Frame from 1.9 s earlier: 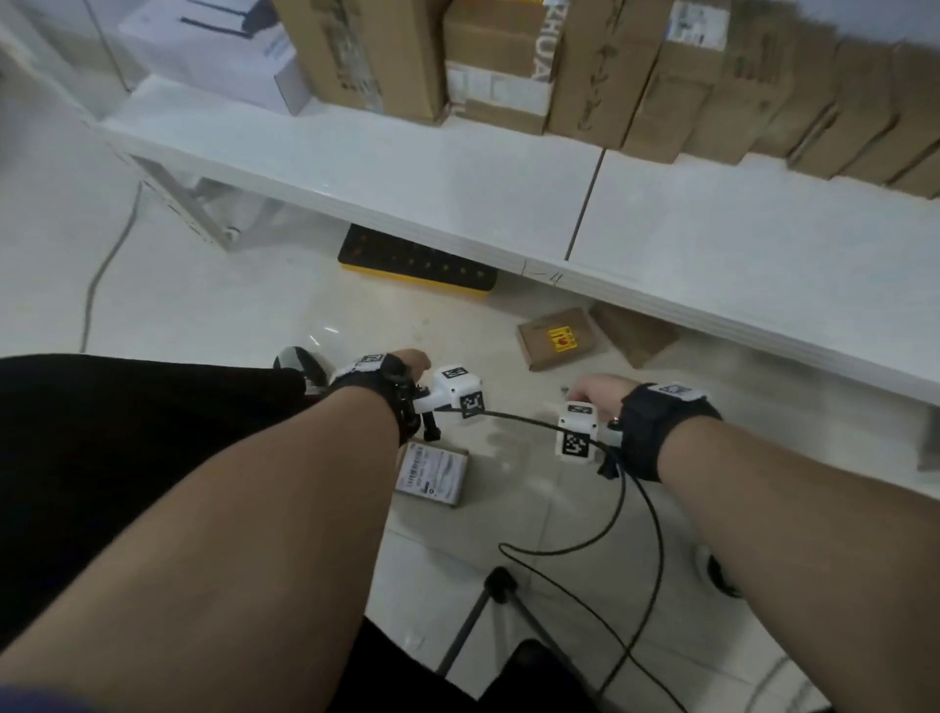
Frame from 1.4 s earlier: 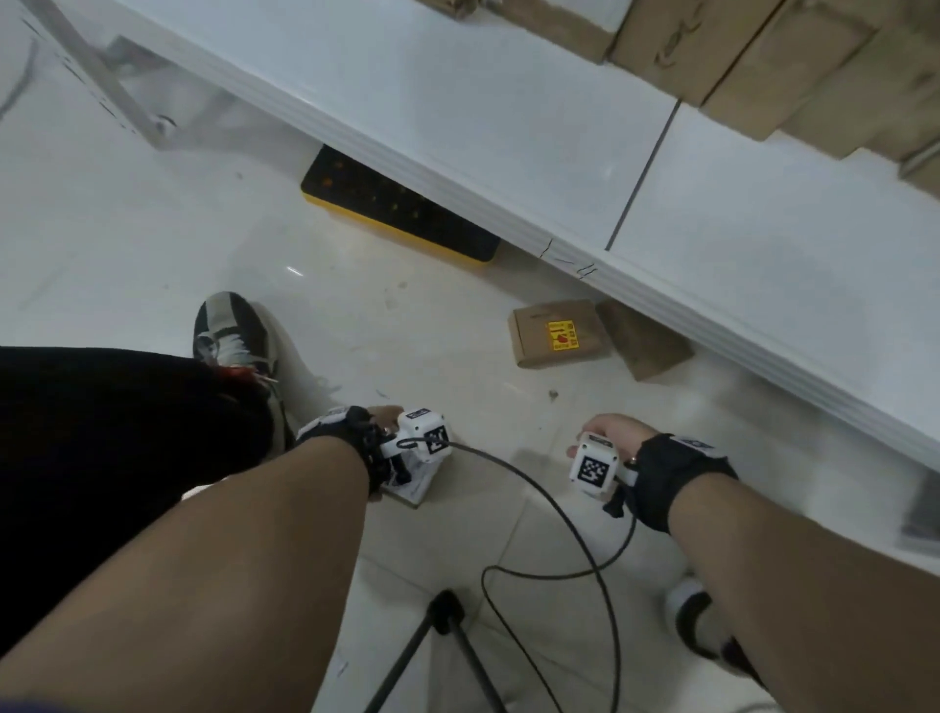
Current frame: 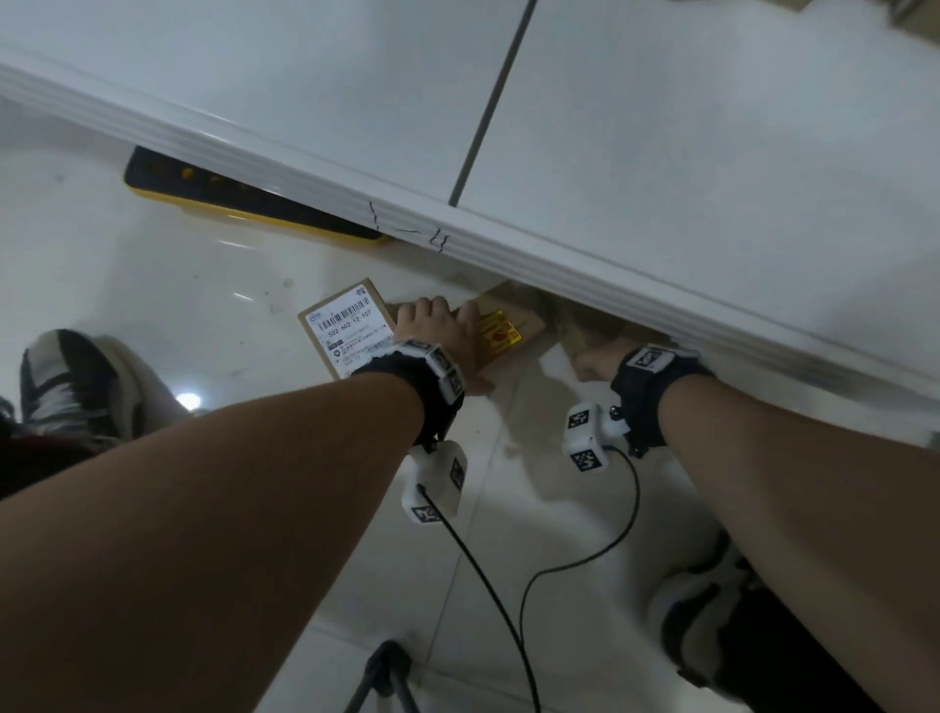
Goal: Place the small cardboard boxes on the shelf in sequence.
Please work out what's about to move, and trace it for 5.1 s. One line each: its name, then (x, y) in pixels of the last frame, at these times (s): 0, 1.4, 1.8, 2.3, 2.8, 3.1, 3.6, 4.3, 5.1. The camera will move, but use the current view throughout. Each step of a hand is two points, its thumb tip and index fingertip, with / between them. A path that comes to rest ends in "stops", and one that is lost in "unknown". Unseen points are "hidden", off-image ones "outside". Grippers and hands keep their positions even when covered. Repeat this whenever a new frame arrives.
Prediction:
small cardboard box with white barcode label: (350, 326) (350, 326) (350, 326) (350, 326) (350, 326) (350, 326) (350, 326) (376, 329) (340, 336)
small cardboard box with yellow sticker: (499, 329) hidden hidden hidden hidden hidden hidden outside outside
slim cardboard box with handwriting and side label: (590, 329) hidden hidden outside outside outside outside hidden hidden

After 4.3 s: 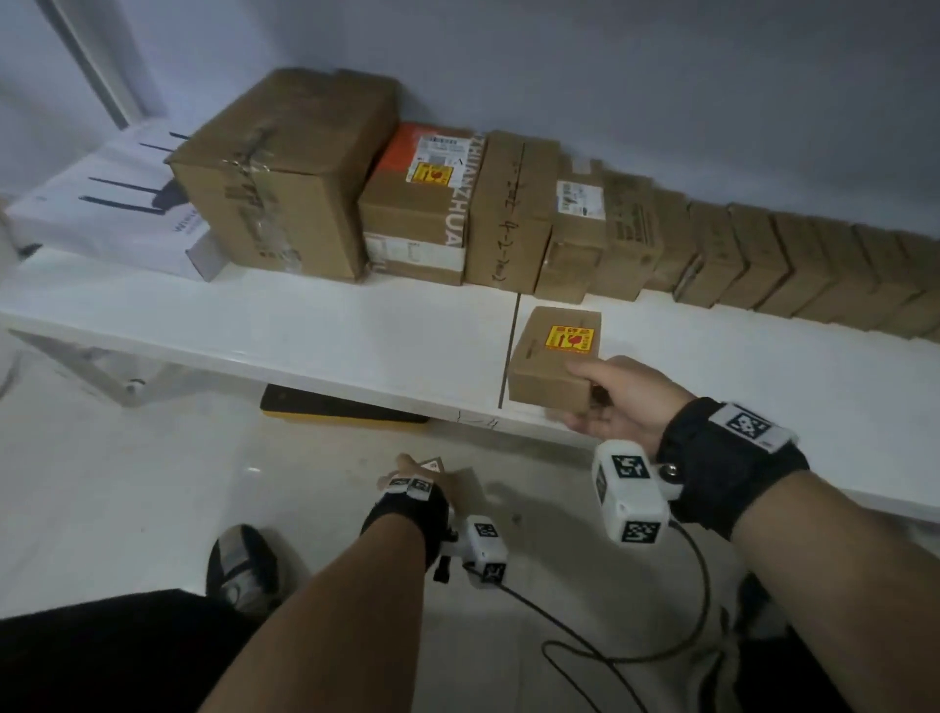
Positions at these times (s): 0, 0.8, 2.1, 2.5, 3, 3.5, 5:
small cardboard box with white barcode label: (438, 482) (422, 483) outside outside outside outside (163, 123)
small cardboard box with yellow sticker: (555, 357) (564, 357) (238, 249) (144, 115) (144, 128) (124, 124) (129, 150)
left hand: (451, 478)/(412, 466) (434, 461)/(399, 455) outside outside outside outside outside
right hand: (562, 365)/(556, 371) (577, 362)/(582, 373) (170, 209)/(215, 238) (66, 92)/(111, 114) (66, 104)/(89, 119) (74, 114)/(88, 123) (149, 123)/(168, 131)

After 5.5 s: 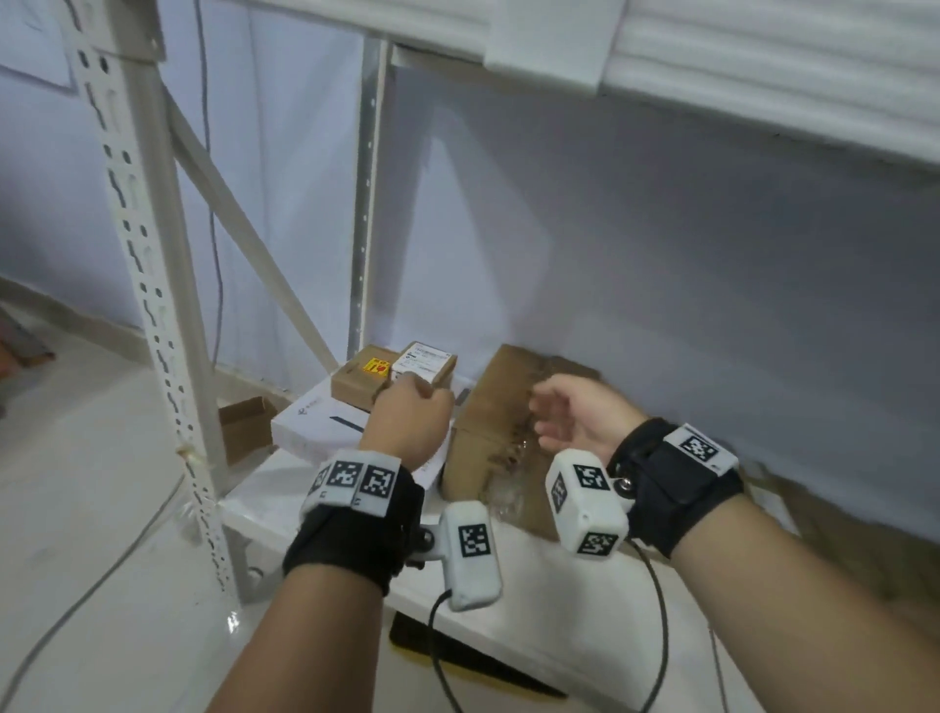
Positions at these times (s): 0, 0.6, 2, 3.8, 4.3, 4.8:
left hand: (441, 390)/(437, 395) (542, 423)/(474, 395) (646, 494)/(628, 478) (698, 535)/(700, 511) (548, 408)/(531, 404) (377, 464)/(357, 482)
right hand: (532, 391)/(533, 392) (637, 479)/(629, 475) (684, 515)/(692, 520) (765, 539)/(761, 515) (785, 534)/(773, 531) (536, 456)/(528, 471)

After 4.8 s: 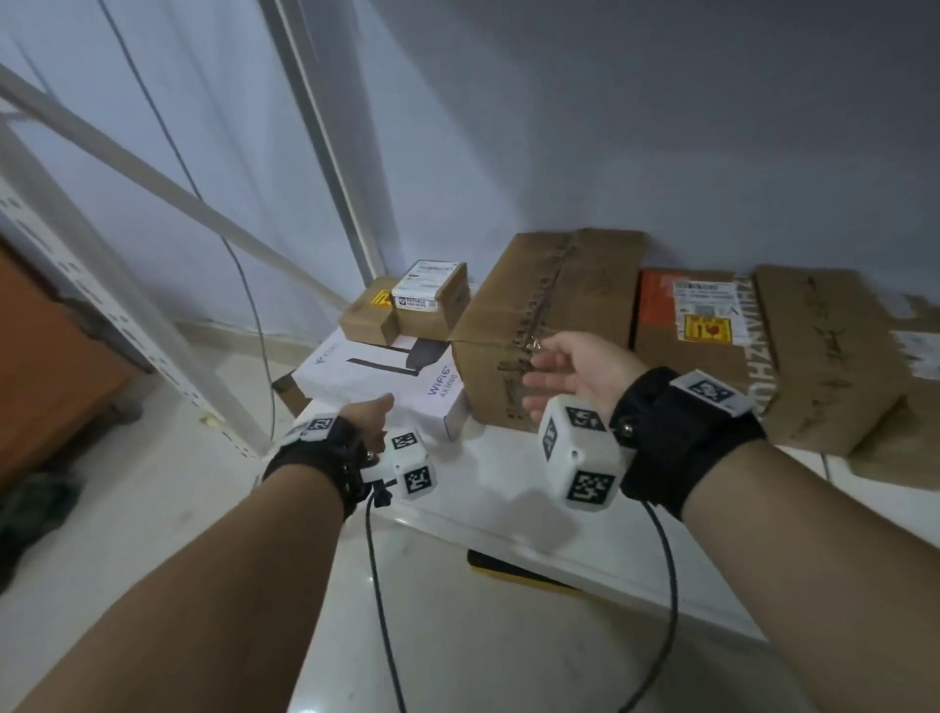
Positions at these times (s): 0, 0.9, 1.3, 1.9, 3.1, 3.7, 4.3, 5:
large taped cardboard box: (546, 320) (555, 335) (548, 289) (549, 340) (554, 326) stops
left hand: (394, 398)/(387, 419) (504, 310)/(476, 322) (477, 241)/(464, 264) (477, 281)/(471, 301) (620, 311)/(582, 272) outside outside outside
right hand: (537, 352)/(529, 371) (596, 351)/(611, 339) (637, 295)/(632, 262) (626, 352)/(616, 316) (817, 384)/(809, 379) outside outside outside

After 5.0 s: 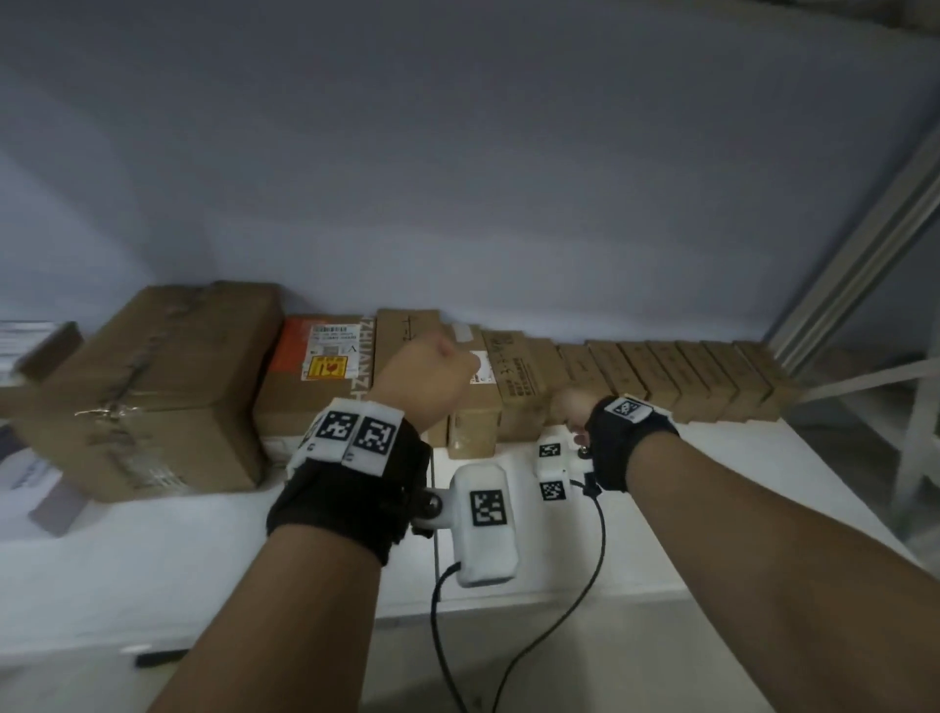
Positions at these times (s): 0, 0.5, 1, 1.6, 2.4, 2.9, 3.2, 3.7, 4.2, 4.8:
smallest plain cardboard box: (548, 370) (548, 367) (553, 367) (570, 421) (553, 385) stops
left hand: (471, 357)/(471, 374) (477, 349)/(475, 357) (477, 345)/(466, 344) (495, 350)/(486, 365) (501, 352)/(490, 371) (477, 370)/(471, 390) (458, 399)/(451, 422) (439, 397)/(439, 399) (403, 374)/(408, 381) (334, 416)/(309, 382)
right hand: (556, 400)/(561, 403) (551, 404)/(538, 394) (552, 408)/(542, 403) (588, 413)/(584, 415) (585, 460)/(561, 453) (571, 503)/(559, 509) (560, 454)/(553, 462) (488, 401)/(495, 423) (502, 405)/(489, 409) (421, 382)/(431, 374)

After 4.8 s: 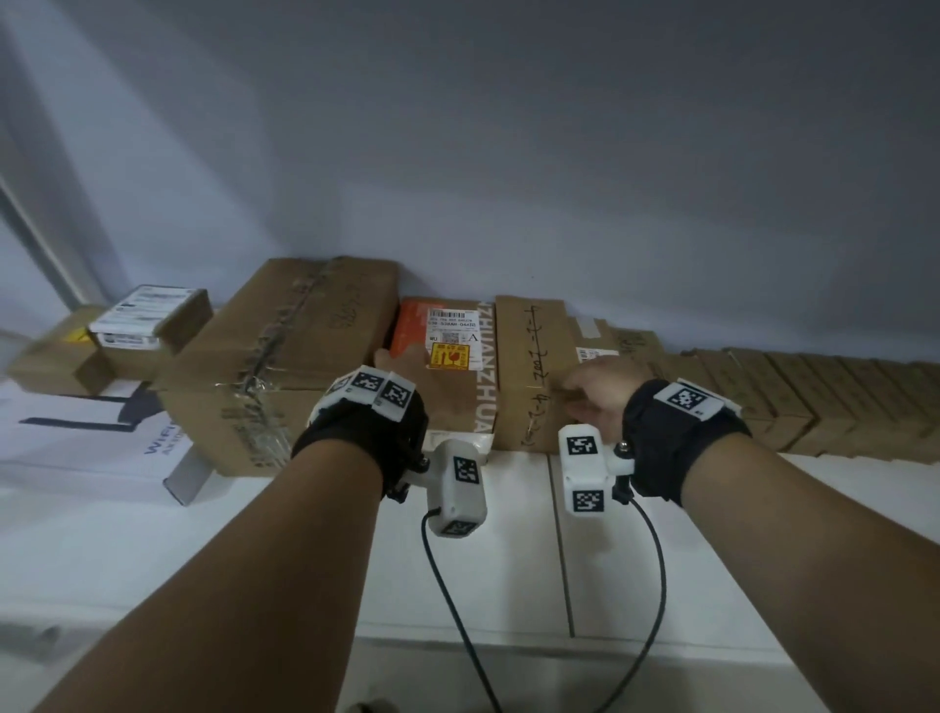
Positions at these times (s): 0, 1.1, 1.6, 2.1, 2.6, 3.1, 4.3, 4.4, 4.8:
slim cardboard box with handwriting: (930, 411) (930, 411) (930, 411) (930, 411) outside outside outside outside outside
slim cardboard box with handwriting: (856, 406) (856, 406) (856, 406) hidden hidden hidden outside outside outside
slim cardboard box with handwriting: (737, 394) (737, 394) (737, 394) hidden hidden hidden hidden hidden (750, 407)
left hand: (459, 410)/(430, 370) (594, 335)/(601, 346) (758, 386)/(708, 361) outside/(897, 416) outside/(934, 405) outside/(928, 405) (893, 450)/(860, 365) (895, 424)/(857, 353) (755, 372)/(723, 365)
right hand: (558, 382)/(564, 373) (717, 357)/(708, 374) unknown

